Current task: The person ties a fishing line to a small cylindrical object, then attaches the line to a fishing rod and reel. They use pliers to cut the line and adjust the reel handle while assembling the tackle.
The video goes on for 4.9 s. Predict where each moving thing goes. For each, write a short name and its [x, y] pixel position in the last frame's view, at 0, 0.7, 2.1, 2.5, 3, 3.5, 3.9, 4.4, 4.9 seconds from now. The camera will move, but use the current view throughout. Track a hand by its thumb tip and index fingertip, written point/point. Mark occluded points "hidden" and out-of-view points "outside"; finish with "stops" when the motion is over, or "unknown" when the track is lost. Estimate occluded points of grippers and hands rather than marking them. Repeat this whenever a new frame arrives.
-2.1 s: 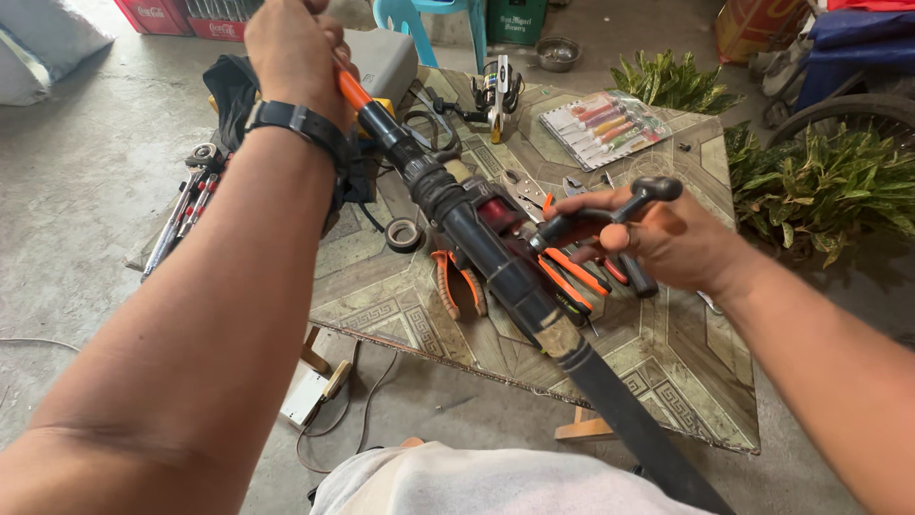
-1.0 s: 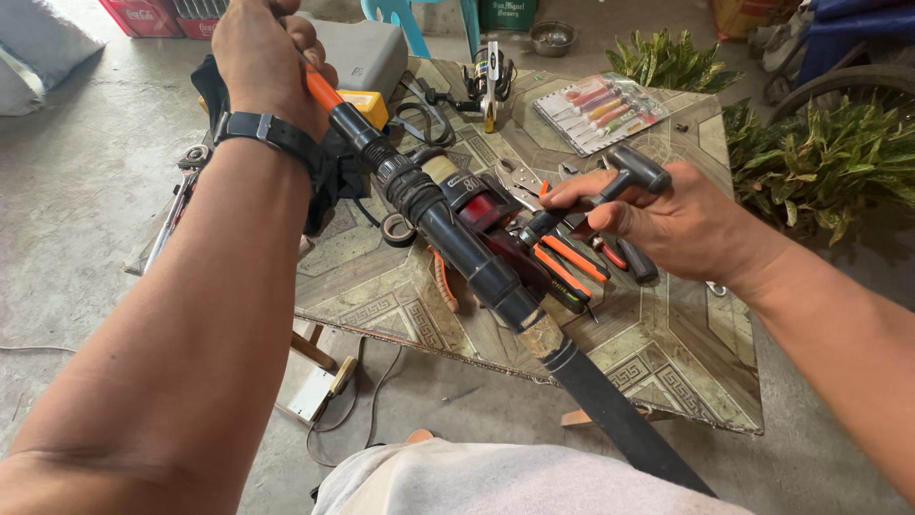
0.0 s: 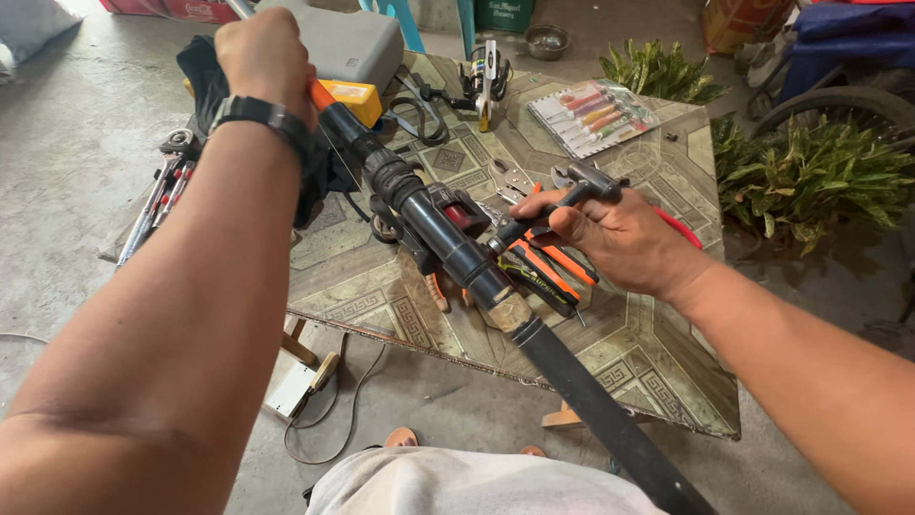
fishing rod with red spinning reel: [386, 173] [386, 184] [415, 178] [422, 172] [429, 206] stops
thin pale fishing line: hidden [172, 16] [207, 30] [218, 43] [219, 3] [198, 5] [198, 2] [210, 1] [227, 5]
left hand: [276, 17]/[278, 29] [237, 47]/[263, 59] outside/[276, 35] [330, 31]/[309, 43] [310, 20]/[331, 51] [305, 28]/[322, 56] [310, 24]/[321, 42] [317, 27]/[328, 47] [307, 20]/[320, 43]
right hand: [556, 218]/[525, 215] [533, 208]/[517, 224] [497, 161]/[528, 215] [496, 166]/[537, 214] [532, 234]/[522, 210] [540, 286]/[525, 248] [532, 276]/[515, 235] [538, 290]/[544, 260] [526, 269]/[547, 262]

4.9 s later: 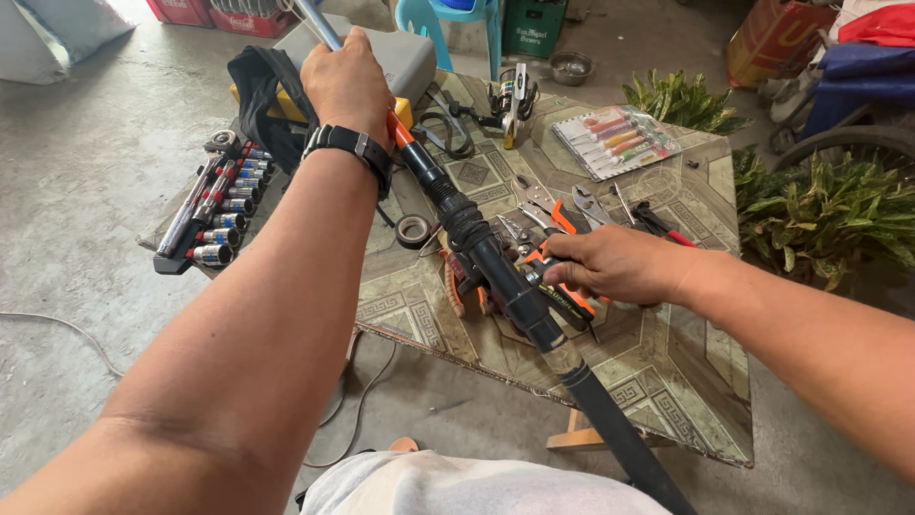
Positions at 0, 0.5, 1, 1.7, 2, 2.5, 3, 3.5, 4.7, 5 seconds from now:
fishing rod with red spinning reel: [452, 207] [459, 216] [457, 210] [454, 202] [455, 205] [478, 204] [472, 201] [481, 212] [494, 207] [491, 205]
thin pale fishing line: [283, 11] [325, 29] [323, 35] [326, 38] [328, 40] [345, 34] hidden hidden hidden hidden
left hand: [355, 30]/[364, 52] [368, 35]/[375, 52] [363, 17]/[367, 43] [367, 20]/[365, 42] [367, 49]/[362, 59] [377, 48]/[383, 57] [372, 48]/[378, 62] [387, 46]/[395, 65] [412, 19]/[414, 43] [413, 15]/[416, 38]
right hand: [544, 279]/[564, 273] [548, 272]/[577, 288] [607, 259]/[564, 244] [593, 282]/[575, 240] [577, 274]/[568, 250] [546, 215]/[584, 261] [531, 207]/[577, 254] [571, 217]/[570, 264] [573, 293]/[556, 251] [573, 299]/[563, 263]

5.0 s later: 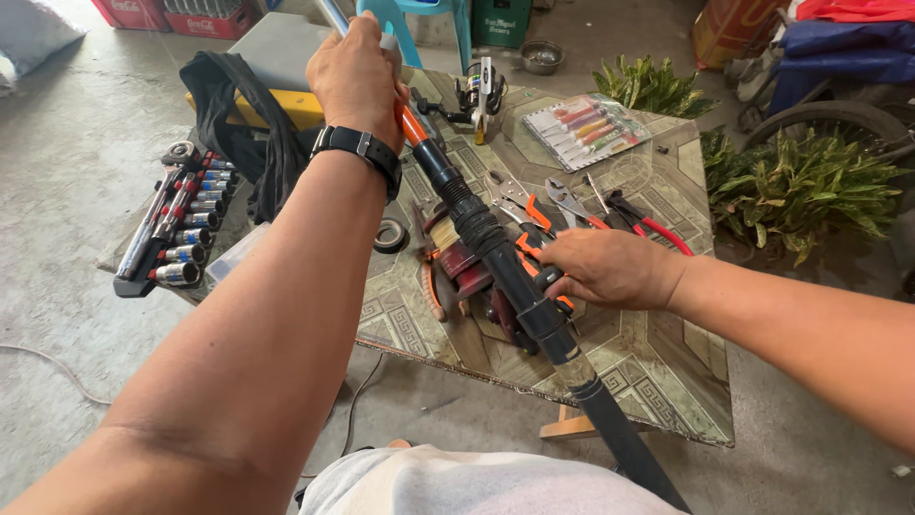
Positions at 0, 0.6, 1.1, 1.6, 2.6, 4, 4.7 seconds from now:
fishing rod with red spinning reel: [463, 207] [459, 208] [466, 212] [469, 224] [523, 240] [540, 238] [553, 242]
thin pale fishing line: hidden hidden hidden hidden [290, 42] hidden [342, 166]
left hand: [367, 17]/[372, 40] [356, 22]/[368, 42] [370, 22]/[381, 47] [357, 21]/[394, 48] [292, 59]/[320, 75] [358, 140]/[398, 164] [343, 182]/[352, 180]
right hand: [553, 296]/[540, 260] [542, 280]/[565, 282] [522, 218]/[531, 226] [415, 163]/[416, 190] [452, 194]/[471, 199] [473, 204]/[489, 206] [491, 198]/[516, 206]

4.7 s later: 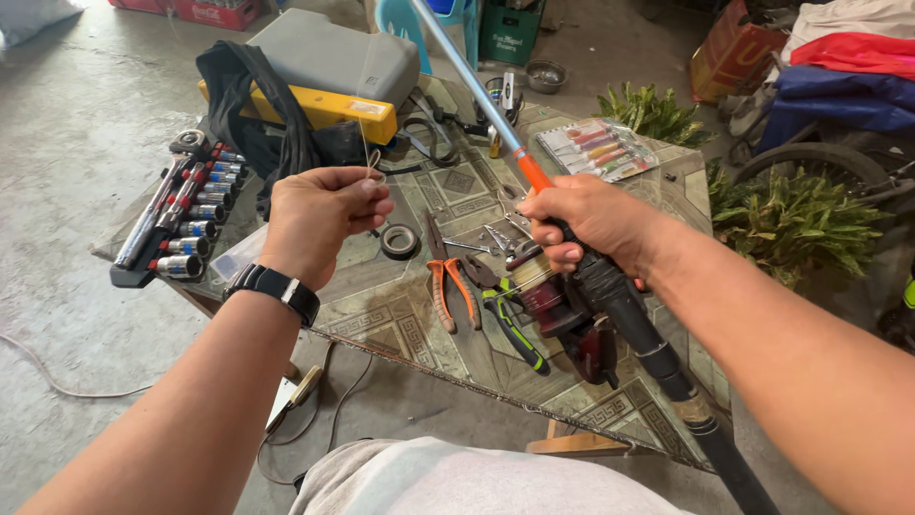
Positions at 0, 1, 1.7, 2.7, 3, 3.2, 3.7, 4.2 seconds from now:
fishing rod with red spinning reel: [579, 255] [588, 244] [577, 262] [543, 304] [541, 300] [536, 298] [491, 270] [491, 270]
thin pale fishing line: [370, 160] [450, 178] [411, 195] [428, 239] [438, 245] [445, 250] [457, 253] [461, 251]
left hand: [371, 177]/[377, 176] [452, 203]/[452, 212] [424, 222]/[432, 221] [440, 258]/[442, 263] [452, 272]/[453, 277] [455, 272]/[454, 280] [453, 268]/[453, 270] [445, 247]/[453, 255]
right hand: [520, 206]/[544, 216] [528, 213]/[548, 223] [537, 260]/[550, 239] [511, 304]/[524, 279] [516, 304]/[530, 282] [516, 310]/[523, 276] [465, 261]/[464, 242] [480, 243]/[472, 249]

